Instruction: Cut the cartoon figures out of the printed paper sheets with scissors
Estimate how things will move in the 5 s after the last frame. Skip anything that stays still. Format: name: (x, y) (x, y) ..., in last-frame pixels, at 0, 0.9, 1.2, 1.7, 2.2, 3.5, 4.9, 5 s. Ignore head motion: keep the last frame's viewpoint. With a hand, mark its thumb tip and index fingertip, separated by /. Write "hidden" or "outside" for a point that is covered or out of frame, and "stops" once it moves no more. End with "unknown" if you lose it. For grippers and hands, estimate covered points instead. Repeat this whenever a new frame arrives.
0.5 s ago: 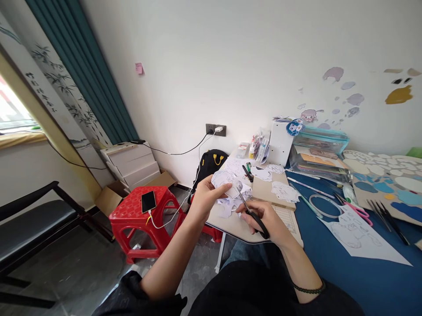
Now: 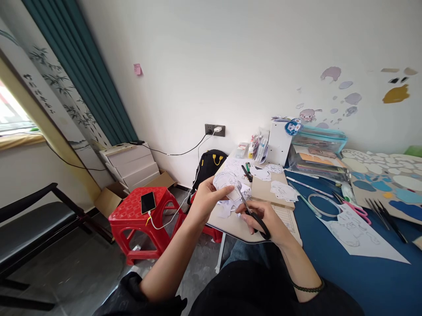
black-handled scissors: (252, 215) (253, 205) (258, 203) (278, 207) (352, 247) (345, 252) (348, 256) (355, 260)
white paper cartoon figure cutout: (228, 185) (227, 187) (230, 188) (252, 191) (289, 188) stops
left hand: (235, 186)/(231, 182) (231, 185)/(227, 182) (240, 191)/(236, 189) (248, 195)/(244, 197) (276, 178)/(272, 180) (233, 228)/(240, 236) (239, 185)/(237, 189) (240, 180)/(238, 184)
right hand: (239, 214)/(237, 215) (242, 202)/(241, 204) (245, 197)/(245, 198) (264, 198)/(266, 199) (334, 231)/(333, 233) (323, 235)/(325, 237) (327, 239)/(326, 240) (335, 243)/(333, 244)

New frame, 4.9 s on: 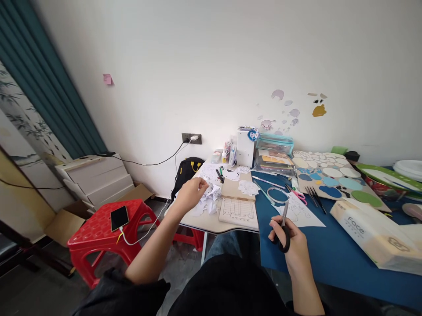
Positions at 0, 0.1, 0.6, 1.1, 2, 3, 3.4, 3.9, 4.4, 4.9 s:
black-handled scissors: (283, 228) (287, 230) (328, 221) (328, 226) (326, 243) (322, 231) (299, 215) (296, 202) (290, 199) (301, 199)
white paper sheet with cartoon outlines: (301, 212) (301, 212) (301, 212) (301, 212) (291, 222) (270, 199) (267, 206) (271, 206) (268, 206) (273, 206)
left hand: (207, 186)/(207, 190) (210, 183)/(208, 186) (239, 210)/(243, 210) (263, 218)/(266, 215) (263, 205)/(253, 188) (251, 199)/(253, 194) (246, 205)/(248, 203) (261, 224)/(267, 221) (264, 229)/(268, 212) (267, 232)/(272, 216)
right hand: (270, 218)/(272, 221) (274, 220)/(276, 222) (316, 216)/(322, 216) unknown

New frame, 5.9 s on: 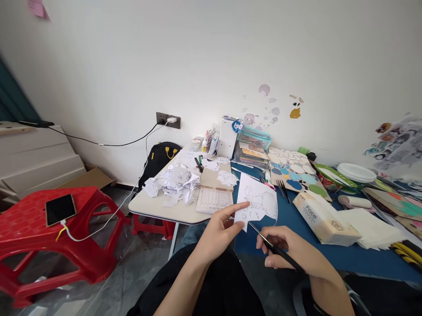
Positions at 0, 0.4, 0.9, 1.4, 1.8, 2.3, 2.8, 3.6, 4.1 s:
black-handled scissors: (270, 246) (270, 248) (271, 250) (271, 251) (272, 251) (291, 218) (286, 202) (220, 200) (202, 213)
white paper sheet with cartoon outlines: (256, 201) (262, 205) (266, 209) (268, 209) (269, 210) (265, 212) (268, 199) (265, 202) (265, 202)
small white printed paper piece: hidden hidden hidden hidden hidden (251, 237) (225, 206) (202, 199) (185, 198)
left hand: (246, 222)/(251, 204) (250, 230)/(256, 208) (251, 236)/(258, 213) (255, 238)/(259, 215) (254, 238)/(260, 214) (258, 238)/(262, 216) (233, 205)/(229, 199) (201, 198)/(200, 203) (186, 196)/(185, 202)
right hand: (263, 263)/(261, 253) (260, 265)/(254, 254) (261, 263)/(254, 259) (261, 260)/(256, 261) (264, 265)/(259, 259) (279, 218)/(274, 215) (275, 200)/(277, 199) (207, 196)/(210, 193) (190, 218)/(189, 216)

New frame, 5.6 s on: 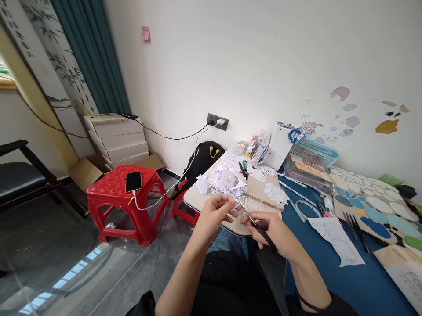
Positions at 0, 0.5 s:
black-handled scissors: (257, 227) (253, 214)
left hand: (239, 200)/(236, 206) (236, 188)/(233, 193)
right hand: (246, 228)/(240, 226) (242, 217)/(238, 215)

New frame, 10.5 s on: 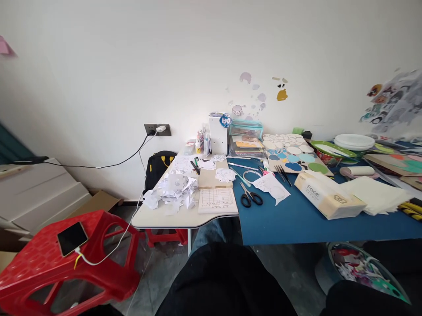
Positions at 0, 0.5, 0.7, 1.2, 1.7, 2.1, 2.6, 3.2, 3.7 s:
black-handled scissors: (249, 195) (249, 195) (248, 193) (254, 193) (252, 195) (239, 204) (237, 211) (227, 227) (222, 233)
small white printed paper piece: hidden hidden hidden hidden hidden (222, 193) (204, 207) (200, 210) (206, 208)

